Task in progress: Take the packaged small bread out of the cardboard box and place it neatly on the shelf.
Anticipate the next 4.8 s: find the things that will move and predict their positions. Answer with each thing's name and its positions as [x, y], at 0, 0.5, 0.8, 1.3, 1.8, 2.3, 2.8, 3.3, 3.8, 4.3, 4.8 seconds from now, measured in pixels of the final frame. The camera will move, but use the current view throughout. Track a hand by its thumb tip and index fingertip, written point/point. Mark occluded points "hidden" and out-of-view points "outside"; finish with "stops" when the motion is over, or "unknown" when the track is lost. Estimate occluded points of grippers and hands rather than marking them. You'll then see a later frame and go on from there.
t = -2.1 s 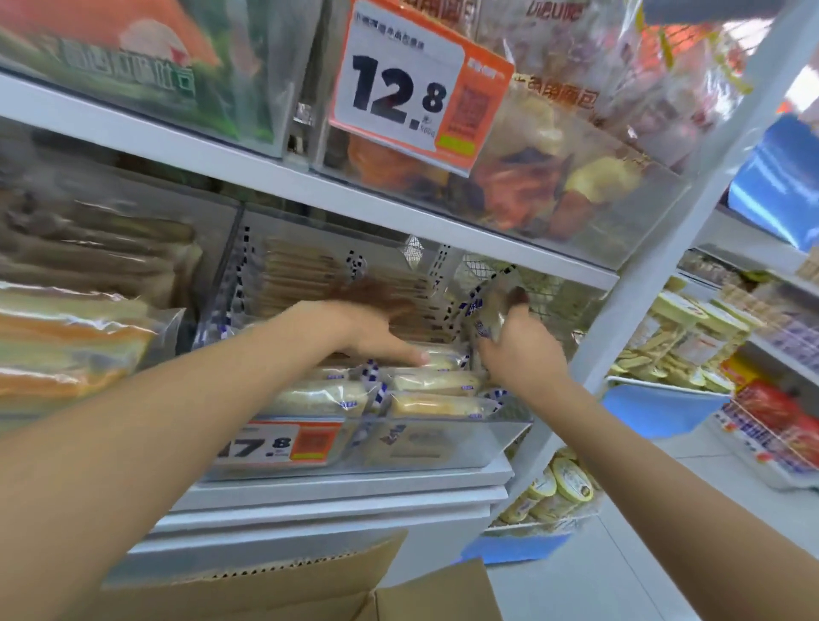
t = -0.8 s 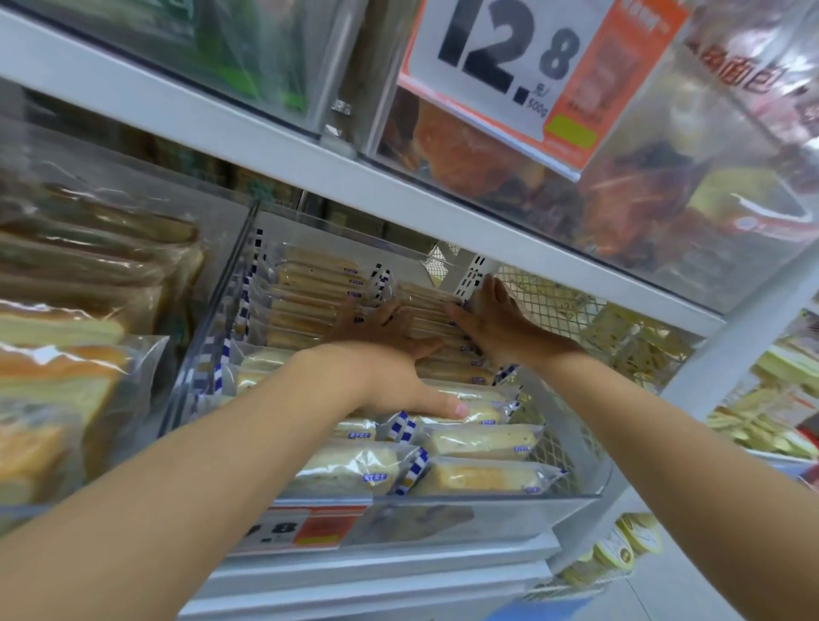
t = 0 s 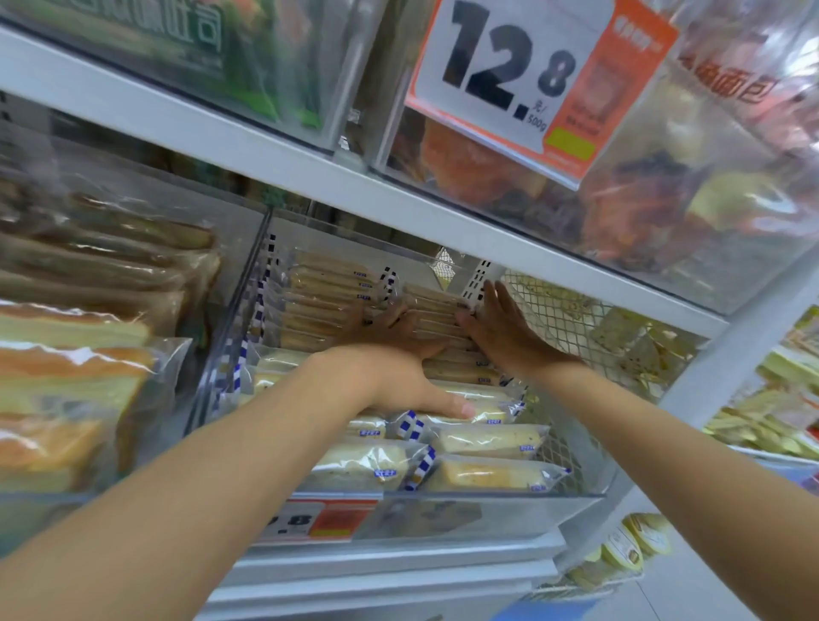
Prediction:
blue-and-white bread packet: hidden hidden hidden hidden outside outside outside outside outside outside [695, 415]
left hand: [475, 412]/[453, 337] [474, 414]/[444, 328] [474, 411]/[446, 328] [471, 401]/[441, 329] outside outside outside outside outside outside [509, 448]/[477, 352]
right hand: [454, 310]/[478, 287] [456, 332]/[467, 338] [454, 321]/[466, 311] [453, 336]/[458, 307] outside outside outside outside outside outside [644, 421]/[682, 361]

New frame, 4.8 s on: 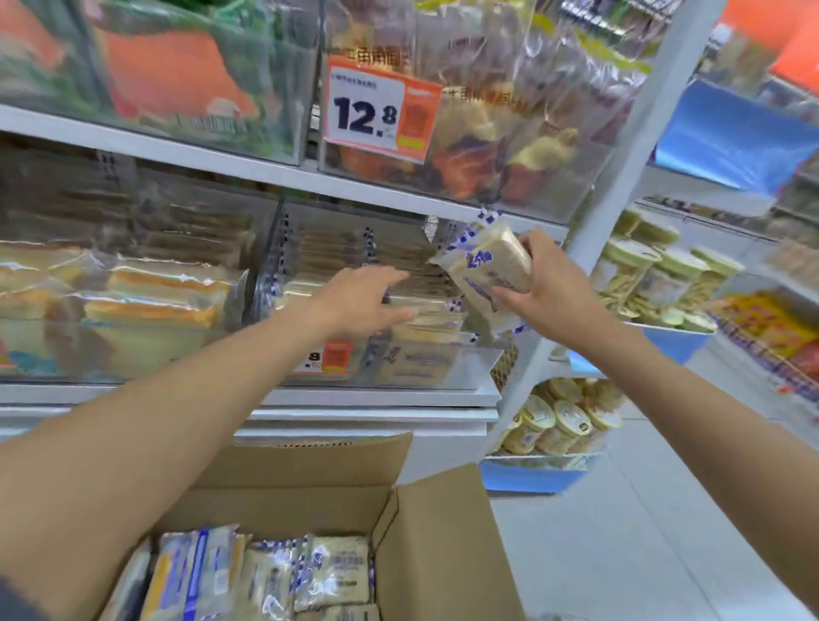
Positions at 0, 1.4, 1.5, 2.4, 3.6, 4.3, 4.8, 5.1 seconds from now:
blue-and-white bread packet: [486, 271] [465, 282] [465, 288] hidden hidden hidden [480, 329] [480, 329]
blue-and-white bread packet: hidden hidden hidden hidden [267, 596] [186, 615] [193, 509] [199, 523]
blue-and-white bread packet: outside outside outside outside outside [314, 617] [259, 507] [272, 522]
left hand: [421, 314]/[410, 269] [409, 321]/[404, 291] [408, 323]/[404, 293] [402, 307]/[392, 280] [281, 619]/[267, 593] [189, 608]/[191, 590] [240, 513]/[229, 496] [224, 465]/[228, 469]
right hand: [488, 288]/[512, 254] [469, 301]/[478, 279] [460, 309]/[478, 289] [421, 291]/[426, 285] [277, 576]/[279, 601] [314, 605]/[321, 612] [265, 473]/[285, 447] [283, 506]/[258, 408]

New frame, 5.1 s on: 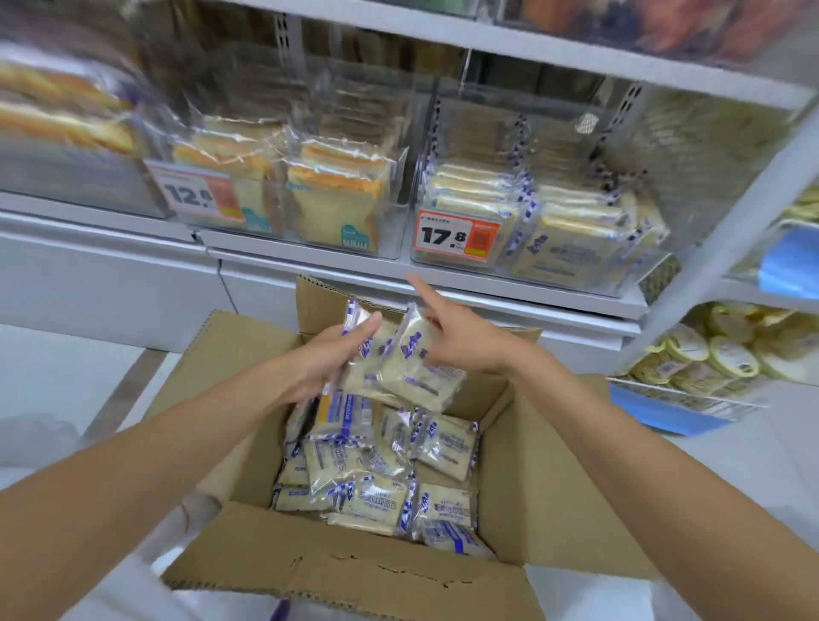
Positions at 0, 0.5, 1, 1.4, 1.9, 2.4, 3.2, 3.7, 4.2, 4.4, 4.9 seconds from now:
blue-and-white bread packet: [366, 352] [421, 277] hidden hidden hidden hidden hidden hidden hidden hidden hidden
blue-and-white bread packet: [420, 362] [457, 290] [501, 166] [495, 103] [474, 95] [475, 93] [475, 95] [477, 102] stops
blue-and-white bread packet: [343, 416] [343, 416] [343, 416] [343, 416] [343, 416] [343, 416] [343, 416] [343, 416] [343, 416] [341, 415] [349, 376]
left hand: [388, 308]/[384, 322] [434, 258]/[429, 273] [460, 139]/[435, 148] [441, 141]/[438, 110] [438, 140]/[443, 106] [440, 138]/[442, 108] [447, 138]/[437, 113] [443, 163]/[426, 158] [307, 396]/[305, 392] [298, 408]/[300, 398] [336, 377]/[329, 367]
right hand: [426, 356]/[410, 275] [469, 253]/[516, 239] [493, 181]/[506, 176] [500, 96]/[520, 103] [466, 94]/[500, 92] [462, 123]/[501, 58] [466, 124]/[498, 70] [469, 153]/[473, 139] [373, 431]/[371, 401] [359, 431]/[343, 408] [361, 354]/[365, 342]

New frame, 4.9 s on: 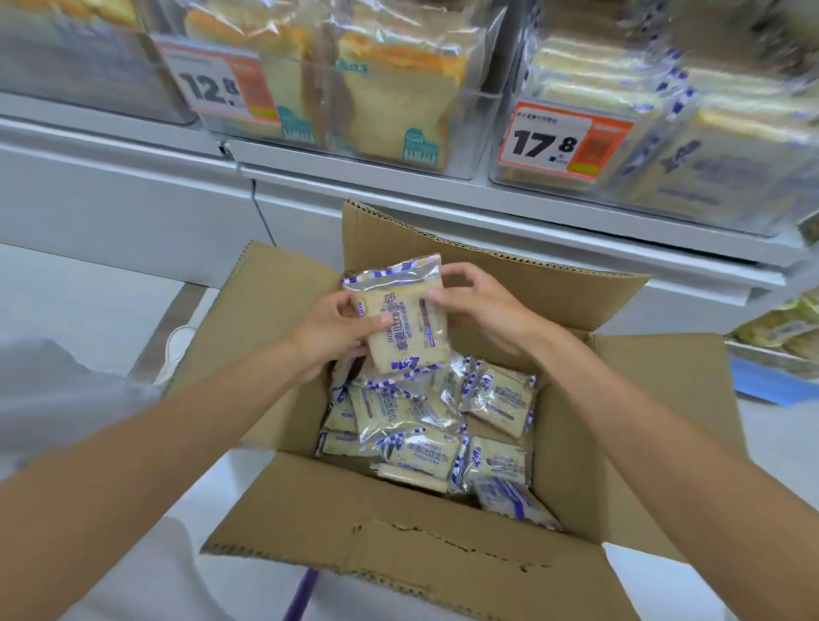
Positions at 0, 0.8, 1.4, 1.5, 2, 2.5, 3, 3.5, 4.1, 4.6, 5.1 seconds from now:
blue-and-white bread packet: [401, 320] [358, 339] [331, 323] [349, 320] [388, 282] [437, 227] hidden hidden hidden hidden hidden
blue-and-white bread packet: hidden hidden [437, 337] [443, 322] [473, 320] [480, 234] [627, 41] outside outside outside outside
left hand: [394, 323]/[383, 311] [345, 330]/[337, 319] [327, 311]/[319, 303] [346, 309]/[336, 299] [401, 252]/[387, 249] [469, 265]/[463, 220] outside outside outside outside [440, 230]/[439, 225]
right hand: [425, 298]/[427, 283] [381, 374]/[379, 353] [472, 331]/[452, 312] [483, 317]/[462, 291] [482, 270]/[477, 264] [499, 251]/[519, 156] [650, 50]/[679, 46] outside outside [614, 8]/outside [497, 275]/[490, 270]

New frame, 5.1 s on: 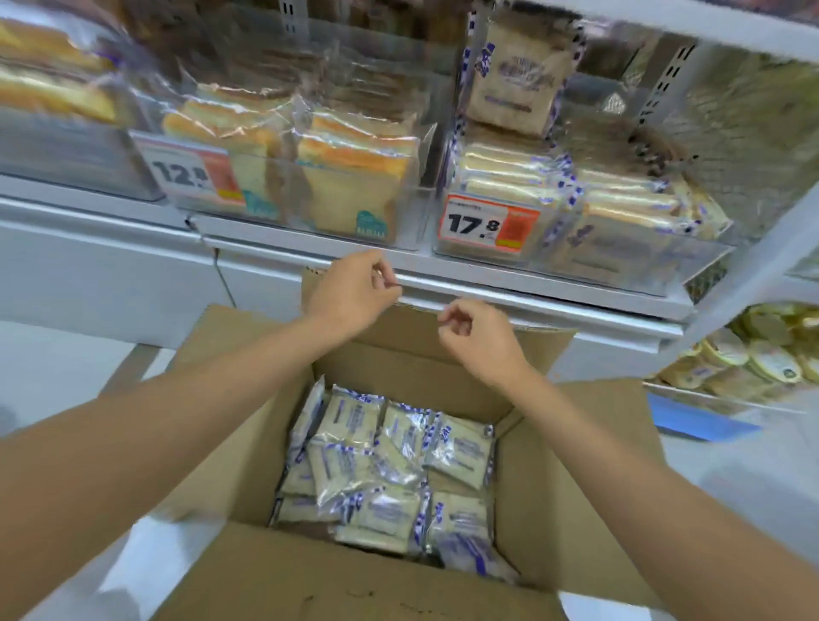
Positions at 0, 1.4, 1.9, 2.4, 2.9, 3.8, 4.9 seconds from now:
blue-and-white bread packet: [349, 419] [284, 397] [384, 301] hidden hidden hidden hidden
blue-and-white bread packet: [343, 470] [367, 443] [414, 317] [545, 101] [526, 93] [520, 91] [525, 86]
left hand: [391, 292]/[390, 288] [286, 396]/[273, 388] [420, 316]/[396, 311] [542, 62]/[488, 77] [516, 78]/[482, 43] [480, 87]/[475, 51] [443, 197]/[432, 194]
right hand: [445, 331]/[438, 327] [387, 457]/[381, 426] [437, 323]/[467, 275] [556, 102]/[601, 86] [538, 93]/[571, 93] [521, 112]/[570, 43] [506, 197]/[506, 172]

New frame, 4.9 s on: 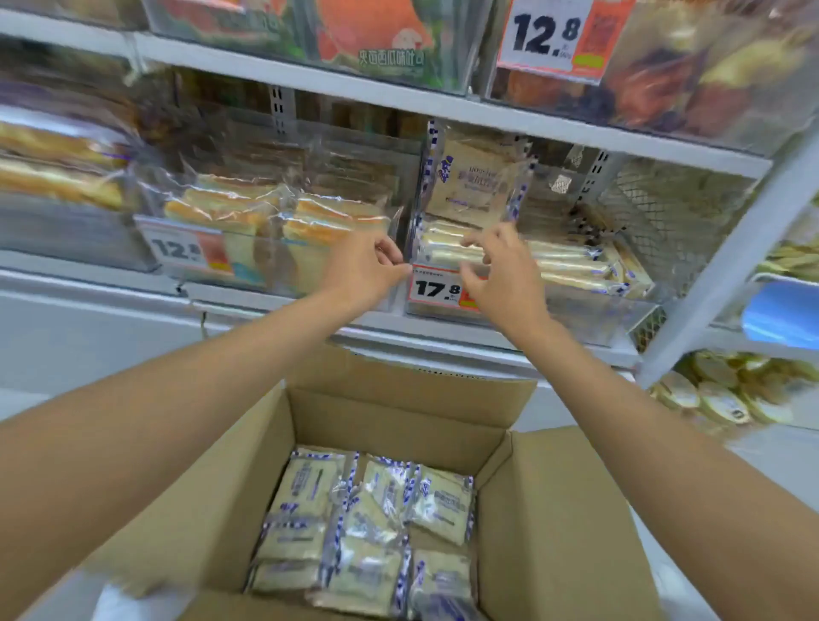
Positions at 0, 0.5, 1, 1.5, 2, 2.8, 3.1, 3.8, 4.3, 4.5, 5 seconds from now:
blue-and-white bread packet: [371, 512] [371, 503] [373, 479] [316, 476] [372, 421] hidden hidden hidden hidden hidden hidden
blue-and-white bread packet: [365, 572] [365, 572] [365, 572] [371, 563] [394, 427] [489, 212] [477, 199] [469, 203] stops
left hand: [410, 267]/[400, 265] [319, 476]/[314, 474] [365, 484]/[338, 446] [305, 480]/[300, 469] [389, 414]/[384, 407] [481, 197]/[438, 177] [470, 211]/[432, 164] [445, 192]/[429, 156] [443, 193]/[418, 157] [447, 237]/[441, 225] [329, 516]/[324, 491]
right hand: [464, 265]/[463, 245] [384, 517]/[389, 504] [391, 476]/[386, 460] [392, 562]/[386, 553] [412, 407]/[411, 391] [491, 205]/[518, 193] [487, 203]/[506, 184] [487, 204]/[554, 167] [501, 213]/[546, 166] [506, 247]/[511, 224] [406, 525]/[401, 515]

